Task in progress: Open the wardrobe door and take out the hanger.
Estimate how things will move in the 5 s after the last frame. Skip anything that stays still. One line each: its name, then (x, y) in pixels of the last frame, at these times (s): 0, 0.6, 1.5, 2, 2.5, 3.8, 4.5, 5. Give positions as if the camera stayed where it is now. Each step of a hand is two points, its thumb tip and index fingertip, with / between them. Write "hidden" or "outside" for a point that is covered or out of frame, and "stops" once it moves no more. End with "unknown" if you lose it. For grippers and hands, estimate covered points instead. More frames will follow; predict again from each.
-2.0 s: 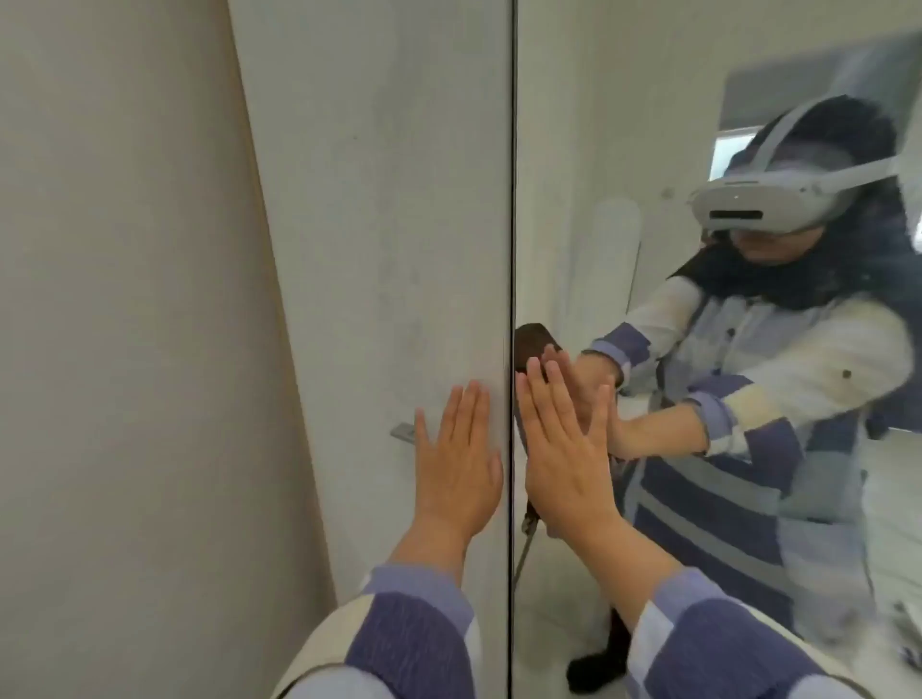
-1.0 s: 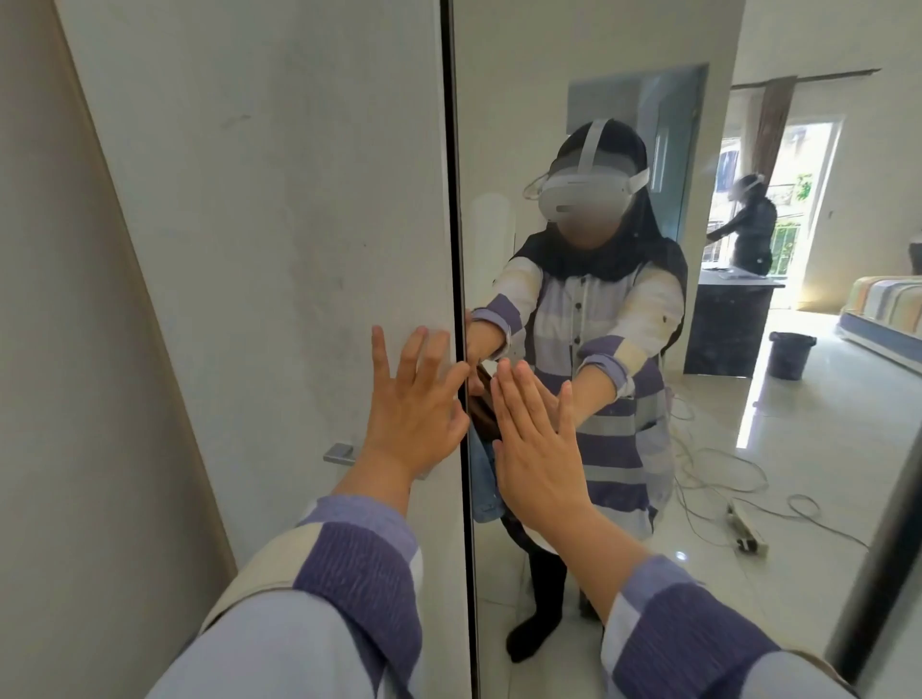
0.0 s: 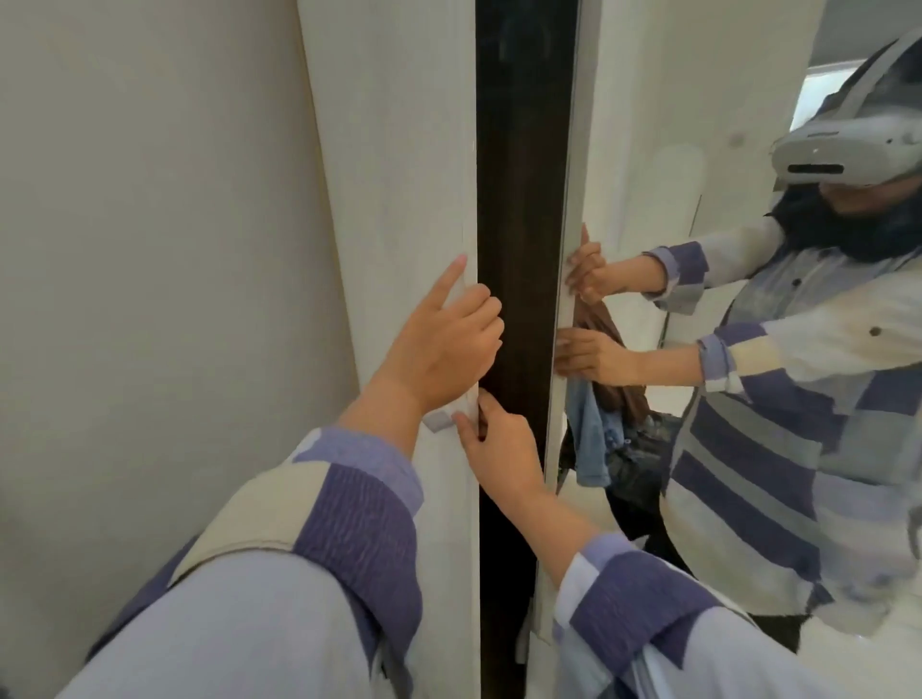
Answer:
white wardrobe door: (411, 274) (276, 309) (202, 276) (203, 260) (184, 255) (295, 82) stops
green plastic hanger: hidden (468, 98) (468, 98) (468, 98) (468, 98) (533, 43) stops
blue plastic hanger: hidden (481, 79) (481, 79) (481, 79) (481, 79) (562, 54) (574, 45) (617, 21)
left hand: (490, 333)/(473, 335) (216, 393)/(213, 336) (110, 335)/(81, 269) (110, 332)/(90, 271) (134, 299)/(120, 261) (429, 71)/(427, 69) (488, 75)/(493, 80) (478, 68)/(490, 76)
right hand: (457, 409)/(465, 387) (225, 464)/(247, 385) (178, 320)/(150, 261) (178, 312)/(155, 262) (211, 304)/(177, 255) (480, 126)/(473, 82) (493, 70)/(512, 108) (545, 43)/(562, 52)

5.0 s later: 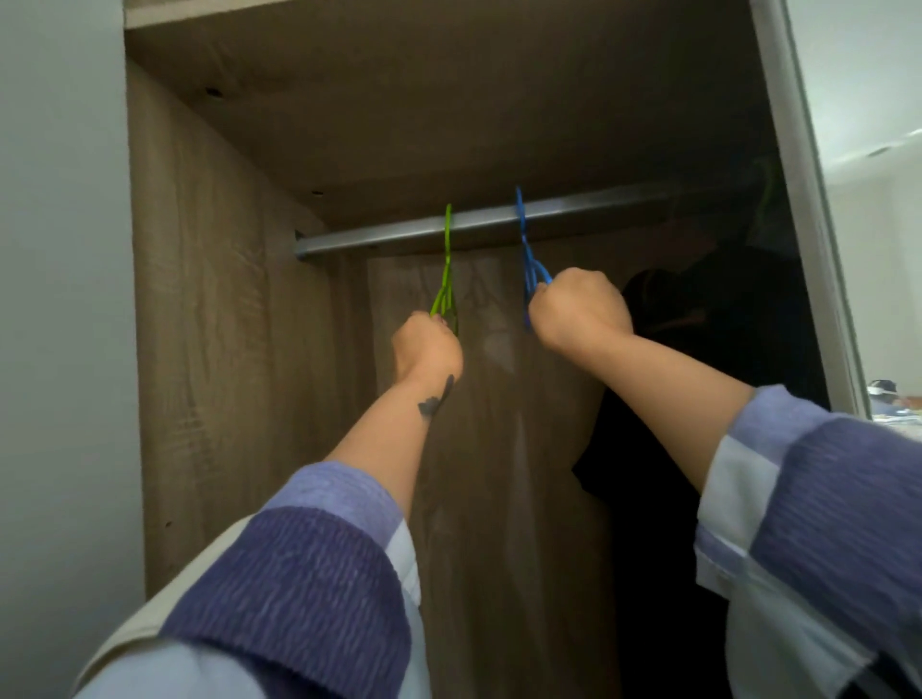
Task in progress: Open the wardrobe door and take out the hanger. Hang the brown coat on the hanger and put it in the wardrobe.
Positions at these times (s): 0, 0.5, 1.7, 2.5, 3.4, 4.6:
blue plastic hanger: (533, 277) (571, 286) hidden hidden hidden hidden
right hand: (549, 287)/(557, 298) (580, 314)/(592, 336) outside unknown

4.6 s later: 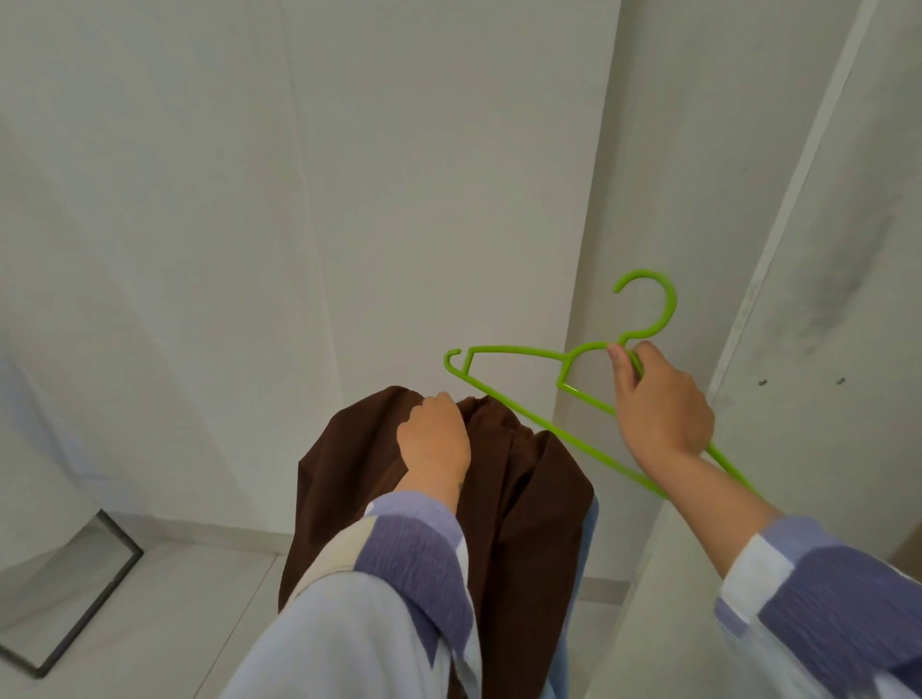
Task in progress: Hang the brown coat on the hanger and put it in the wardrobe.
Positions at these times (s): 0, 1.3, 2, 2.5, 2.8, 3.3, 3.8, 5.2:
green plastic hanger: (598, 386) (438, 380) (348, 349) (329, 343) (299, 341) (253, 342) (415, 347) outside
brown coat: (475, 526) (432, 535) (387, 533) (376, 529) (370, 534) (385, 546) (435, 550) outside
left hand: (442, 414)/(441, 404) (271, 347)/(283, 348) (288, 317)/(273, 335) (272, 327)/(253, 358) (239, 331)/(222, 375) (180, 338)/(173, 372) (342, 327)/(338, 331) outside
right hand: (618, 342)/(634, 377) (439, 318)/(463, 337) (370, 317)/(374, 288) (434, 419)/(459, 391) (455, 411)/(452, 393) (436, 382)/(438, 385) (639, 459)/(602, 430) unknown

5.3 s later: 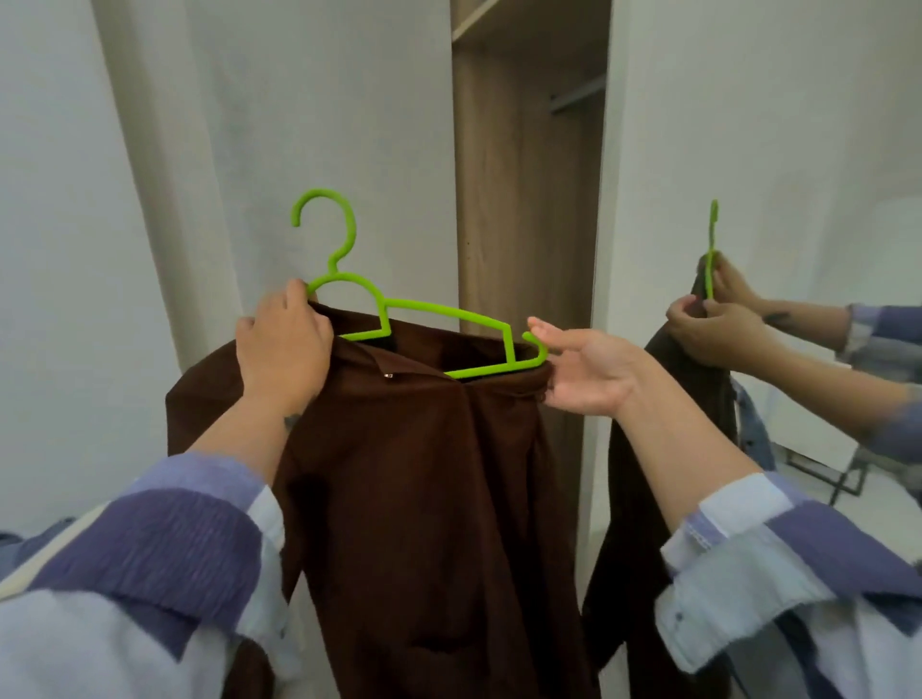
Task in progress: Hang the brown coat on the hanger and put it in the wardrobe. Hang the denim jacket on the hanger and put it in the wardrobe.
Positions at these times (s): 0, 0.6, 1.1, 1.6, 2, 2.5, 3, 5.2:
green plastic hanger: (349, 324) (417, 307) (445, 297) (473, 304) (480, 300) (498, 271) (516, 208) (560, 140)
blue plastic hanger: hidden hidden (659, 129) (659, 129) (659, 129) (659, 129) (659, 129) (551, 276)
brown coat: (411, 519) (440, 452) (428, 425) (446, 417) (451, 416) (455, 402) (490, 339) (539, 281)
left hand: (309, 310)/(300, 307) (375, 296)/(376, 294) (399, 274)/(405, 284) (416, 261)/(420, 279) (423, 263)/(423, 269) (477, 281)/(467, 305) (479, 253)/(482, 252) (522, 291)/(515, 259)
right hand: (525, 340)/(525, 323) (440, 333)/(451, 309) (464, 282)/(466, 279) (480, 292)/(487, 290) (487, 291)/(487, 292) (489, 283)/(480, 285) (504, 228)/(502, 218) (547, 285)/(540, 282)

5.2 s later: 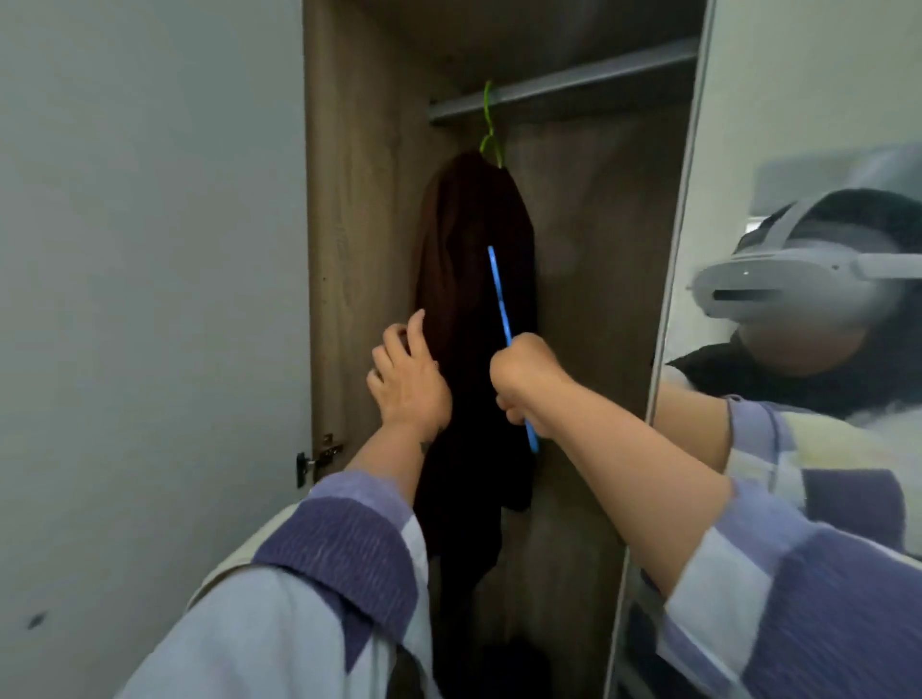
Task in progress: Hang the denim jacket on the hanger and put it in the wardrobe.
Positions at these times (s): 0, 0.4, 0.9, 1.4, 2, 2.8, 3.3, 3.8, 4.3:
blue plastic hanger: (510, 346) (381, 617) hidden hidden hidden hidden hidden hidden hidden
left hand: (431, 362)/(417, 311) (334, 511)/(345, 526) unknown
right hand: (501, 360)/(498, 358) (467, 603)/(408, 607) unknown

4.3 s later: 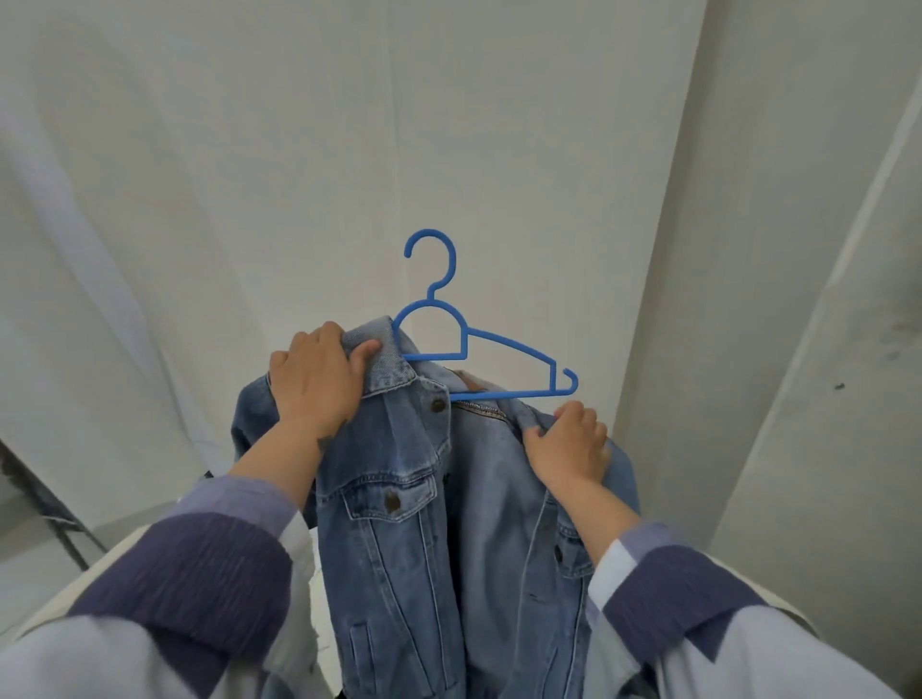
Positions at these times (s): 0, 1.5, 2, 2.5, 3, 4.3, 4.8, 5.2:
blue plastic hanger: (432, 346) (893, 253) hidden hidden hidden hidden hidden hidden
denim jacket: (447, 526) outside outside outside outside hidden outside outside
left hand: (368, 334)/(338, 347) (651, 198)/(568, 223) unknown
right hand: (541, 424)/(559, 416) outside unknown

